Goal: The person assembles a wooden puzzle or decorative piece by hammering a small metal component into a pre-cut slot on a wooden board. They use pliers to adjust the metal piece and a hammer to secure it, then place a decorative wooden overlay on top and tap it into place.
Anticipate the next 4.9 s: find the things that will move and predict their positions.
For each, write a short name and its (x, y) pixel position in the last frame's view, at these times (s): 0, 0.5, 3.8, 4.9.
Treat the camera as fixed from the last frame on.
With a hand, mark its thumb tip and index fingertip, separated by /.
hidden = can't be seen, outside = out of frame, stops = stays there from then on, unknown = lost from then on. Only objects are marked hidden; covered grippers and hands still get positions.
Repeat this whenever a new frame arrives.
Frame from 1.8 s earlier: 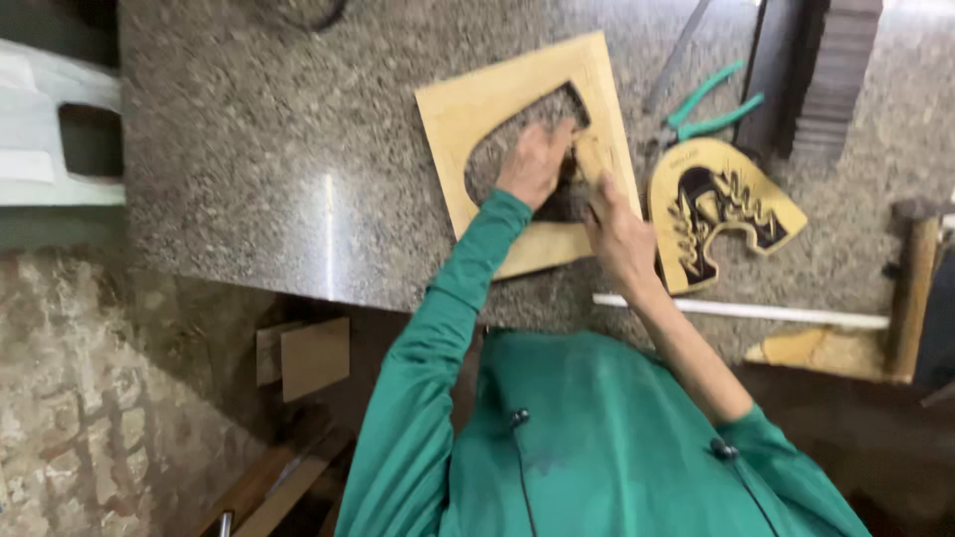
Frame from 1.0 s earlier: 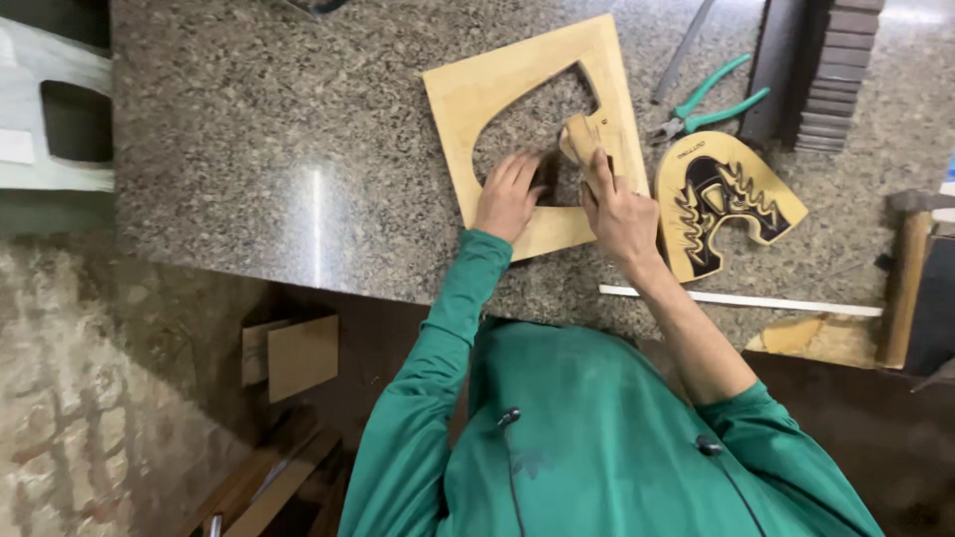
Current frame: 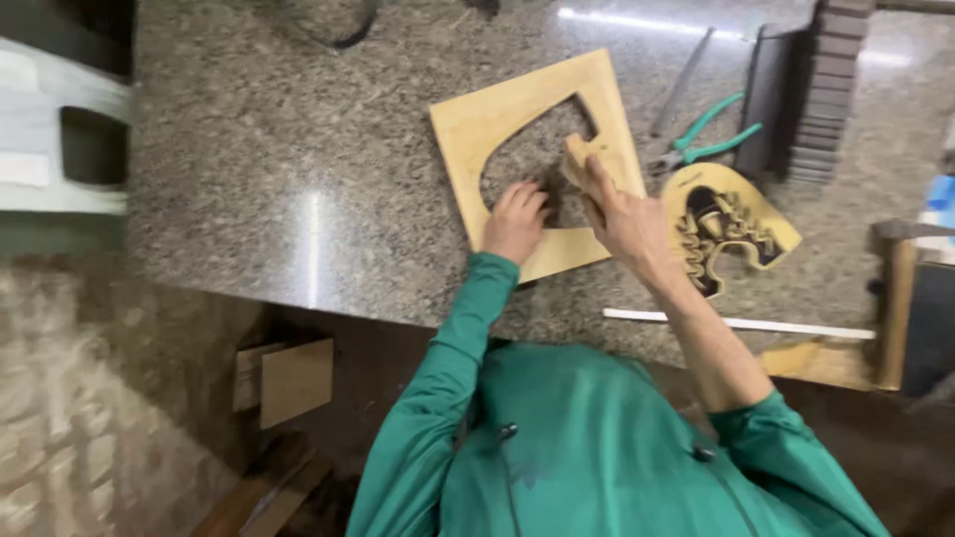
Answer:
worn wooden block: (586, 170) (652, 140) (666, 226) (666, 226)
wood-handled hammer: (898, 298) (898, 298) (898, 298) outside
short flat dark metal strip: (682, 82) (682, 82) (667, 80) (547, 162)
left hand: (544, 221)/(544, 203) (544, 219)/(544, 203) (639, 116)/(633, 83) (550, 162)/(555, 156)
right hand: (594, 208)/(597, 170) (623, 194)/(638, 162) unknown

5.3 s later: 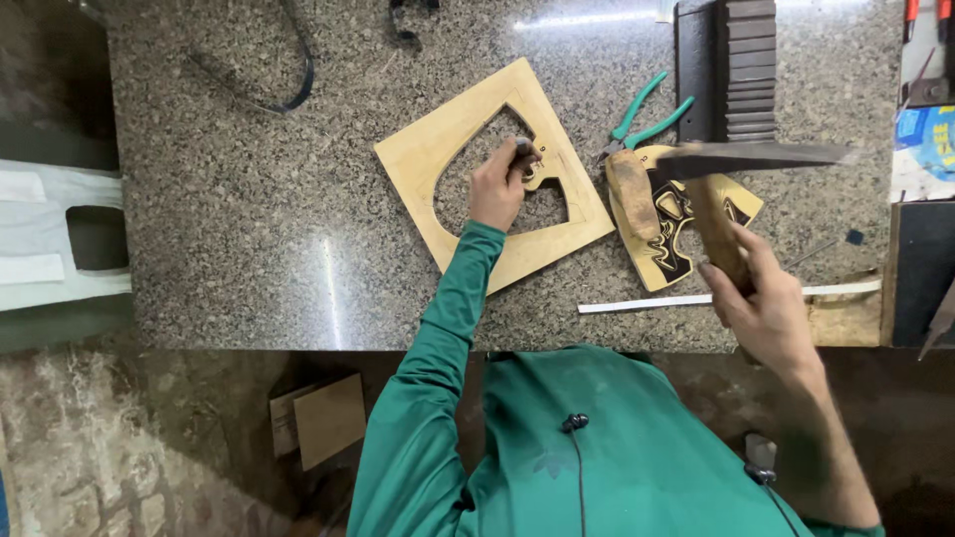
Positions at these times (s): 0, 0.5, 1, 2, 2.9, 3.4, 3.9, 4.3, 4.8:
wood-handled hammer: (713, 224) (653, 191) (588, 185) (629, 223) (622, 229) (596, 225) (585, 188) (594, 175) (847, 268)
short flat dark metal strip: (525, 149) (531, 151) (486, 154) (402, 161) stops
left hand: (516, 159)/(522, 138) (516, 168)/(529, 141) (524, 173)/(535, 147) (519, 190)/(509, 155) (503, 179)/(499, 175) (489, 219)/(488, 205) (488, 219)/(485, 208) (488, 218)/(483, 203) (539, 189)/(523, 155)
right hand: (707, 271)/(726, 224) (643, 234)/(659, 177) (614, 233)/(604, 179) (621, 251)/(640, 235) (618, 253)/(634, 243) (590, 247)/(607, 237) (579, 208)/(598, 200) (591, 206)/(610, 194) (830, 290)/(854, 287)

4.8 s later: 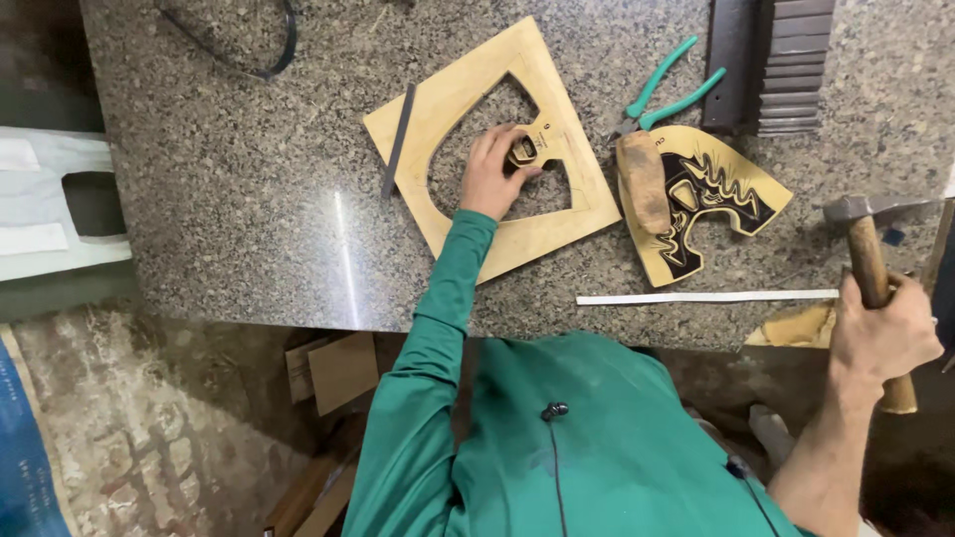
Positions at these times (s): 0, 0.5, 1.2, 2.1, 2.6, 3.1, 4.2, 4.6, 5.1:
square plywood board with cutout: (527, 148) (527, 148) (514, 131) (495, 136) (487, 158) stops
wood-handled hammer: (870, 272) (827, 258) hidden hidden hidden hidden hidden hidden hidden
green-handled pliers: (662, 95) (649, 93) (608, 137) (577, 161) (566, 195) (537, 194) (576, 225) (538, 188) (546, 199)
left hand: (535, 171)/(518, 133) (529, 174)/(508, 141) (504, 151)/(500, 118) (488, 161)/(492, 111) (479, 179)/(482, 139) (476, 176)/(476, 141) stops
right hand: (849, 292)/(876, 291) (620, 121)/(662, 87) (633, 87)/(613, 92) (578, 122)/(606, 110) (581, 165)/(603, 152) (555, 173)/(575, 165) (612, 213)/(596, 194) (577, 163)/(553, 149) (578, 183)/(571, 162)

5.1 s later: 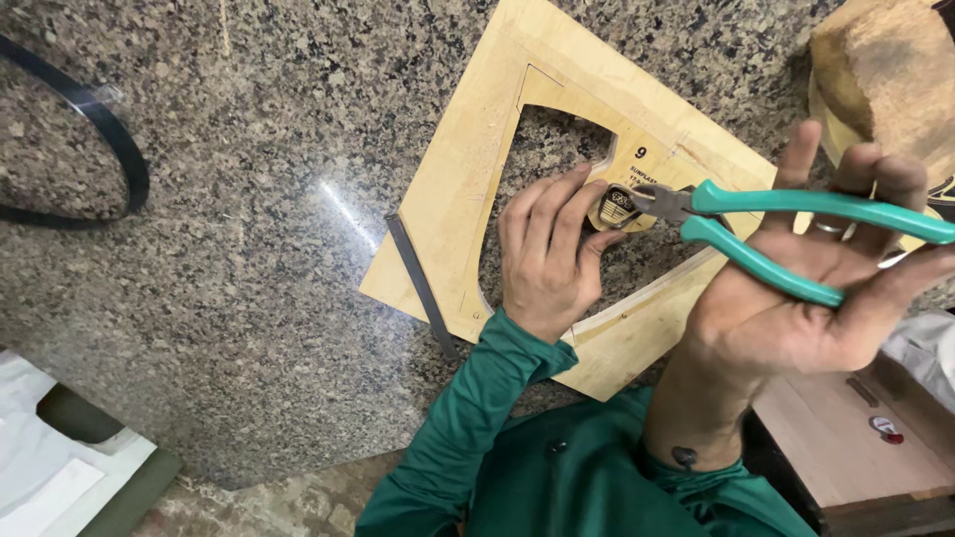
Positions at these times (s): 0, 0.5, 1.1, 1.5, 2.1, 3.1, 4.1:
green-handled pliers: (776, 231) (734, 246) (735, 243) (706, 253) (861, 210) (778, 225) (749, 255)
left hand: (608, 230)/(597, 181) (607, 228)/(597, 178) (611, 224)/(598, 176) (608, 223)/(599, 174) (610, 227)/(609, 174) (620, 241)/(610, 183) (609, 238)/(617, 178)
right hand: (940, 275)/(894, 211) (883, 326)/(835, 267) (873, 323)/(836, 268) (858, 346)/(810, 304) outside outside/(863, 188) (953, 339)/(819, 253)

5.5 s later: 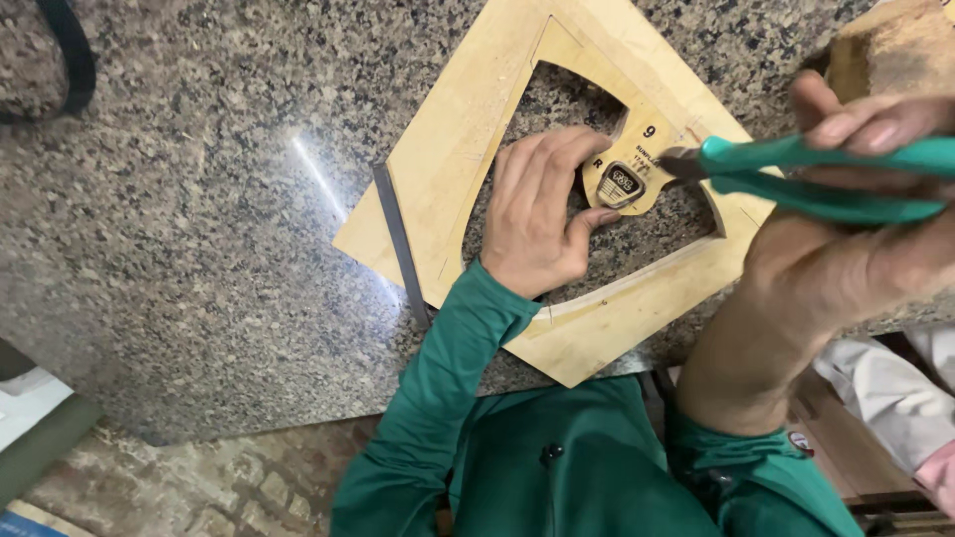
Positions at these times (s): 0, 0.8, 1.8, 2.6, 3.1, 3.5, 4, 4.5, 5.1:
square plywood board with cutout: (621, 182) (634, 186) (642, 188) (648, 191) (650, 182) (648, 179) (661, 191) (670, 198) (671, 200)
green-handled pliers: (798, 176) (780, 130) (735, 248) (807, 184) (792, 160) (791, 134) (908, 112) (844, 141) (819, 131)
left hand: (604, 211)/(598, 139) (609, 211)/(603, 145) (615, 202)/(617, 148) (626, 203)/(616, 148) (629, 200)/(620, 142) (624, 196)/(617, 146) (640, 207)/(628, 154) (648, 211)/(632, 158) (656, 213)/(632, 160)
right hand: outside/(932, 109) (937, 106)/(785, 148) (895, 344)/(746, 268) outside/(911, 122) outside/(887, 121) outside/(901, 50) outside outside outside/(933, 78)

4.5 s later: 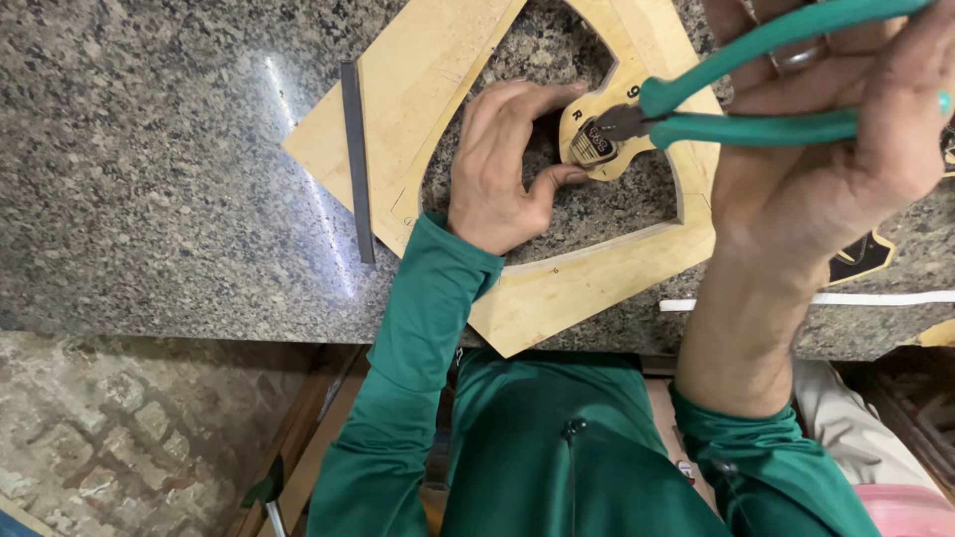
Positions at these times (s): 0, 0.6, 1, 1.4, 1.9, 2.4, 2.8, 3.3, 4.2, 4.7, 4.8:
square plywood board with cutout: (597, 137) (597, 140) (597, 137) (594, 138) (586, 162) (547, 189) (298, 149) (270, 136) (293, 146) stops
green-handled pliers: (746, 92) (729, 82) (730, 79) (836, 150) (873, 339) (705, 331) (740, 361) (495, 253) (306, 212) (264, 213) (253, 216)
left hand: (577, 168)/(570, 89) (584, 170)/(571, 92) (581, 170)/(569, 91) (572, 158)/(574, 74) (319, 61)/outside (404, 156)/(332, 75) (346, 245)/(238, 237) (366, 284)/(342, 252) (221, 182)/(199, 142) (222, 189)/(210, 143) (221, 189)/(210, 142)
right hand: (933, 96)/(841, 71) (907, 66)/(820, 47) (910, 59)/(823, 44) outside/(882, 117) outside/(889, 305) (677, 271)/(792, 291) (780, 332)/(880, 295) (510, 252)/(528, 208) (341, 235)/(413, 202) (281, 266)/(325, 214) (265, 278)/(306, 220)

